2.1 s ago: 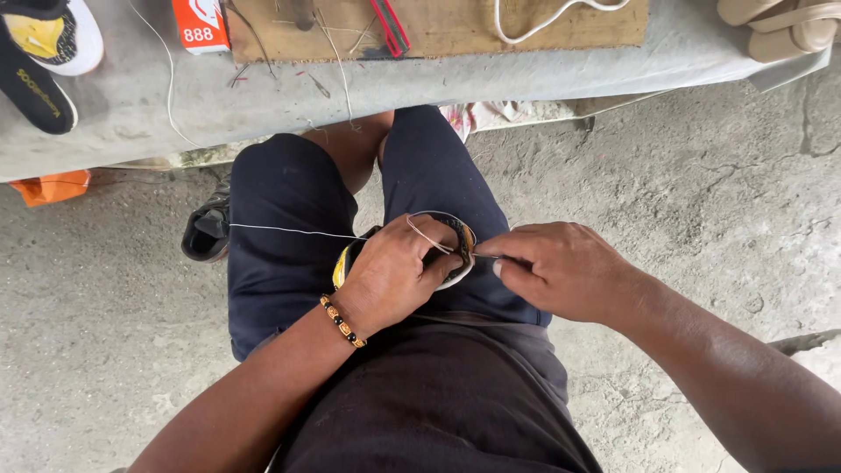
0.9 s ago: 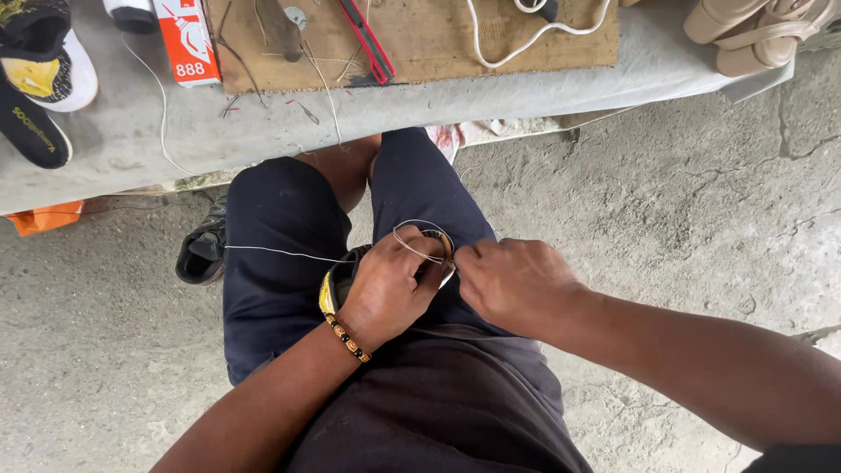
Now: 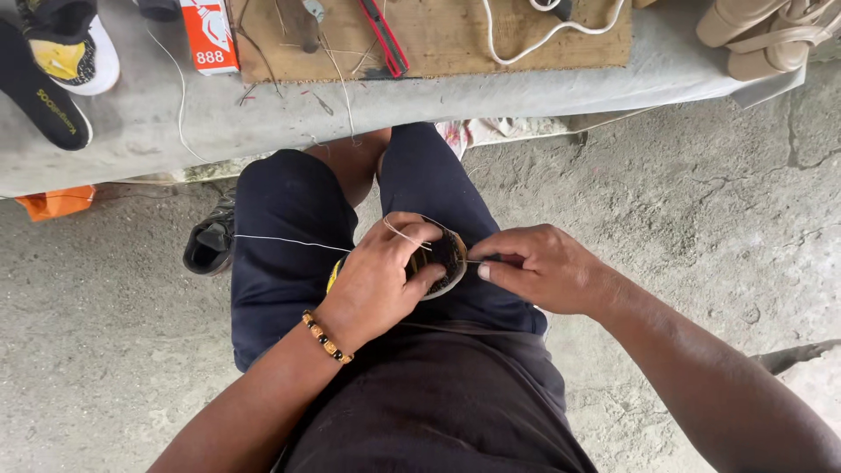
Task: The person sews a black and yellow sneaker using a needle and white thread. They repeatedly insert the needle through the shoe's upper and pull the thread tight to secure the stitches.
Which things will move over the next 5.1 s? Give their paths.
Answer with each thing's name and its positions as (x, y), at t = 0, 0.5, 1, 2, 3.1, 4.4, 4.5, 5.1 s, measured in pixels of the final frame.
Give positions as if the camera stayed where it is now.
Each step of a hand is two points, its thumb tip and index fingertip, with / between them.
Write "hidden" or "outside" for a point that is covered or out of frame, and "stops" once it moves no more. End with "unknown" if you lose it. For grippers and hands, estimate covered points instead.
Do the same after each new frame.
sewing awl with dark red handle: (491, 260) (490, 265) (491, 263) (500, 254) (475, 259) (472, 254) (473, 253) (489, 254)
white sewing thread: (339, 248) (331, 251) (319, 249) (315, 243) (344, 244) stops
left hand: (437, 271)/(440, 235) (423, 280)/(429, 242) (408, 263)/(412, 240) (409, 270)/(410, 261) (450, 264)/(451, 254) (448, 262)/(448, 244) stops
right hand: (478, 268)/(466, 257) (484, 273)/(467, 265) (482, 269)/(466, 260) (485, 260)/(475, 247) (476, 272)/(492, 274) (475, 264)/(490, 261) (474, 259)/(495, 258) (484, 262)/(479, 249)

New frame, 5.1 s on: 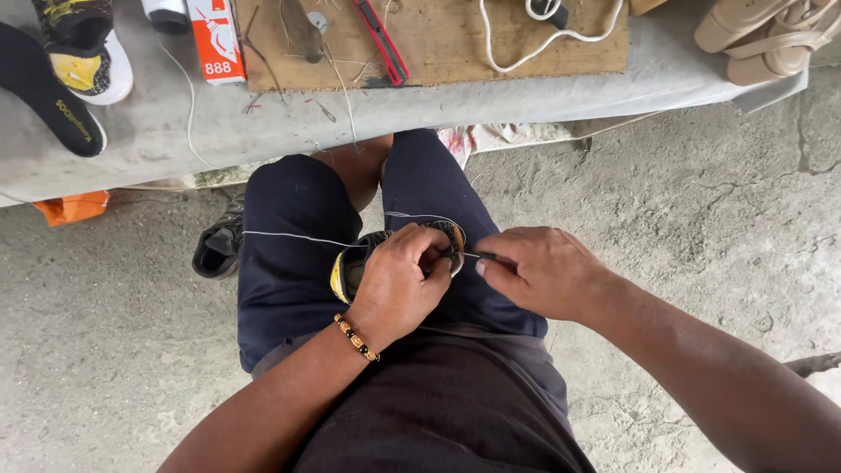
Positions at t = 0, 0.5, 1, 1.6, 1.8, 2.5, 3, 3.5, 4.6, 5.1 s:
sewing awl with dark red handle: (489, 256) (466, 254) (476, 254) (487, 260) (485, 262) (469, 262) (479, 257) (489, 252) (490, 262) (492, 259)
white sewing thread: (344, 244) (341, 244) (340, 245) (339, 242) (340, 244) (343, 248) (338, 255) (332, 258) (253, 313) (252, 308)
left hand: (447, 260)/(447, 244) (439, 254)/(441, 243) (444, 260)/(443, 244) (434, 269)/(442, 230) (449, 272)/(456, 229) (445, 263)/(446, 246) (445, 268)/(449, 251) (341, 288)/(332, 257) (382, 289)/(365, 259) (366, 270)/(368, 276)
right hand: (483, 264)/(479, 251) (459, 278)/(479, 283) (463, 254)/(483, 260) (471, 266)/(462, 251) (470, 268)/(464, 252) (464, 271)/(483, 275) (458, 276)/(475, 267) (484, 264)/(480, 245) stops

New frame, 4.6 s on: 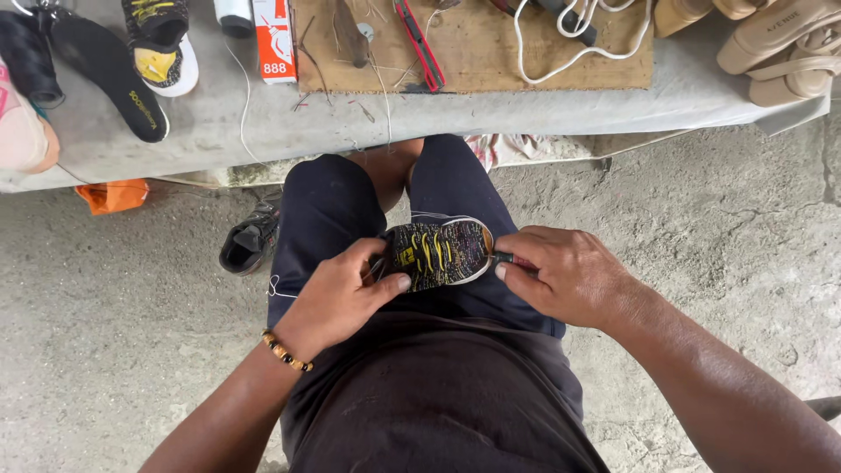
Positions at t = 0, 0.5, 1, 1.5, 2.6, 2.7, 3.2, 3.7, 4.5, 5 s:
sewing awl with dark red handle: (510, 259) (512, 257) (520, 256) (518, 261) (499, 259) (499, 263) (500, 258) (503, 245) (541, 238) (605, 220)
white sewing thread: (284, 294) (284, 289) (344, 315) (281, 297) (281, 293) (280, 293) (280, 292) (299, 290) (302, 287) (304, 279)
left hand: (406, 280)/(389, 253) (392, 260)/(393, 268) (301, 357)/(312, 334) (406, 281)/(421, 272) (431, 300)/(403, 311) (430, 301)/(403, 314) (429, 299)/(401, 311) (405, 293)/(408, 292) (400, 278)/(397, 278) (392, 275)/(390, 282)
right hand: (503, 266)/(494, 245) (505, 263)/(499, 247) (509, 263)/(504, 247) (505, 268)/(499, 252) (497, 264)/(519, 269) (496, 268)/(519, 272) (494, 261)/(518, 266) (495, 248)/(514, 250) (501, 243)/(555, 247) (620, 202)/(601, 222)

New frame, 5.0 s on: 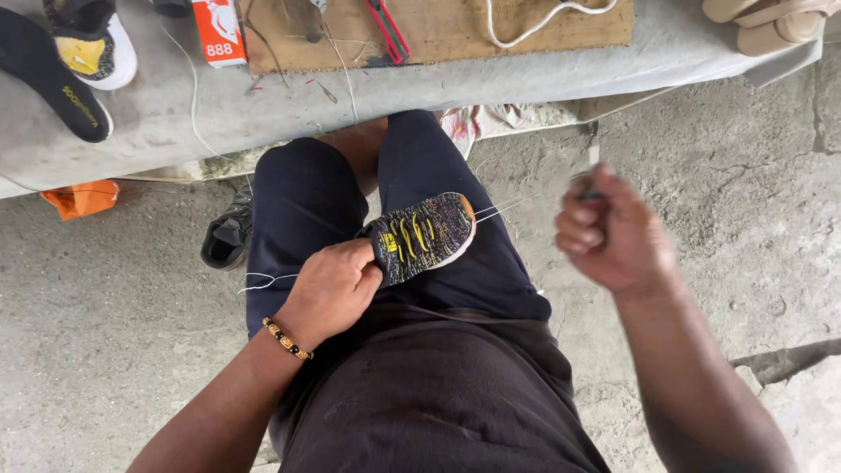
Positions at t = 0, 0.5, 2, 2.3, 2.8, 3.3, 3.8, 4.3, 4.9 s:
black and yellow knit sneaker: (414, 240) (415, 238) (412, 242) (412, 243) (413, 242) (407, 242) (408, 239) (406, 227) (404, 272)
sewing awl with dark red handle: (589, 193) (496, 220) (604, 240) (523, 253) (499, 239) (483, 237) (517, 225) (551, 271) (475, 268)
white sewing thread: (279, 279) (358, 265) (348, 264) (354, 265) (285, 253) (331, 264) (328, 248) (298, 208) (318, 216)
left hand: (373, 266)/(372, 273) (332, 279)/(344, 272) (331, 282)/(327, 289) (367, 279)/(362, 261) (379, 278)/(366, 260) (299, 271)/(274, 306) (308, 254)/(283, 251) (414, 273)/(402, 189) (431, 297)/(414, 262)
right hand: (604, 173)/(584, 195) (450, 235)/(487, 221) (606, 214)/(583, 184) (509, 224)/(476, 210) (455, 243)/(481, 225) (450, 233)/(483, 235) (478, 237)/(485, 207) (530, 272)/(525, 255) (478, 271)/(458, 257)

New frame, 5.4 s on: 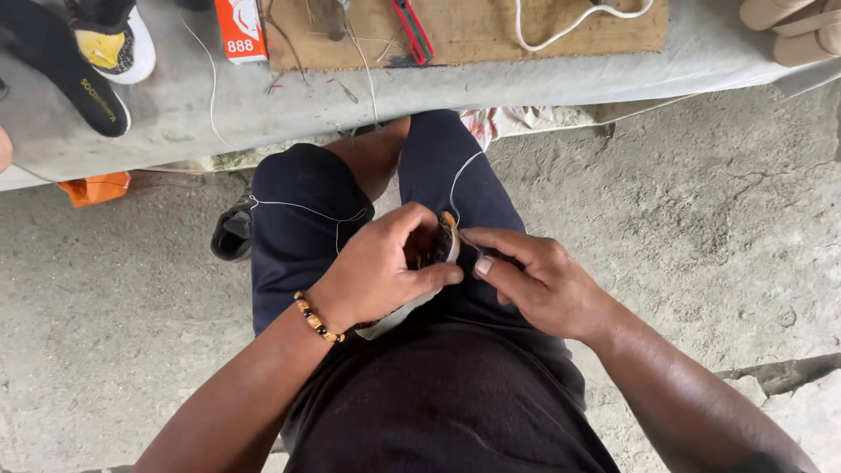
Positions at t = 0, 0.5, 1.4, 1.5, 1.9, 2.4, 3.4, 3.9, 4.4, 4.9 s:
black and yellow knit sneaker: (410, 273) (390, 275) (420, 282) (419, 283) (421, 283) (419, 280) (416, 280) (420, 271) (417, 269) (432, 251)
sewing awl with dark red handle: (481, 251) (496, 255) (496, 265) (495, 266) (498, 266) (482, 256) (507, 258) (491, 253) (473, 253) (528, 239)
white sewing thread: (328, 217) (328, 217) (328, 217) (328, 217) (328, 217) (328, 217) (328, 217) (328, 217) (328, 217) (357, 263)
left hand: (460, 273)/(440, 234) (432, 257)/(423, 230) (462, 268)/(448, 243) (462, 265)/(449, 242) (460, 256)/(454, 246) (459, 253)/(455, 247) (451, 256)/(449, 238) (460, 252)/(455, 249) (453, 253)/(454, 246) (343, 283)/(348, 259)
right hand: (483, 263)/(464, 234) (502, 268)/(482, 245) (500, 271)/(471, 246) (499, 268)/(472, 246) (496, 262)/(474, 250) (480, 259)/(490, 262) (500, 273)/(492, 246) (480, 270)/(510, 276) (470, 262)/(491, 258) (516, 245)/(513, 228)

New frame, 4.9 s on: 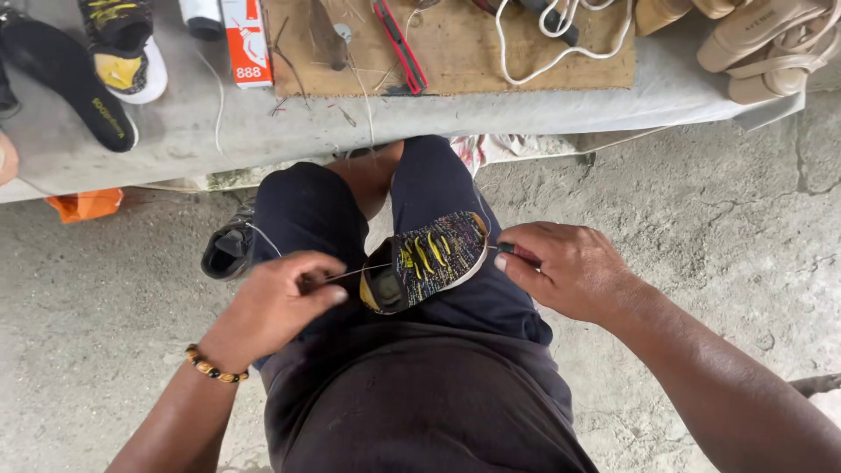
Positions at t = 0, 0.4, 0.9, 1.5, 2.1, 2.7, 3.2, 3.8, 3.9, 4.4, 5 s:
sewing awl with dark red handle: (515, 251) (509, 263) (497, 273) (494, 276) (506, 263) (510, 264) (504, 269) (497, 270) (500, 271) (495, 270) (503, 266)
white sewing thread: (352, 272) (369, 305) (379, 315) (375, 320) (356, 291) (377, 328) (371, 305) (276, 304) (274, 297) (279, 292) (282, 292)
left hand: (339, 291)/(344, 268) (327, 343)/(343, 344) (393, 275)/(411, 290) (395, 278)/(401, 296) (365, 313)/(359, 273) (317, 418)/(330, 408) (360, 290)/(385, 271) (397, 305)/(410, 276) (399, 284)/(408, 297) (408, 302)/(385, 320) (415, 300)/(385, 310)
right hand: (505, 256)/(501, 240) (498, 271)/(498, 251) (488, 281)/(488, 261) (484, 280)/(480, 263) (496, 270)/(492, 250) (497, 274)/(496, 255) (494, 279)/(492, 260) (487, 278)/(485, 256) (488, 278)/(486, 257) (492, 276)/(497, 276) (500, 274)/(496, 270)

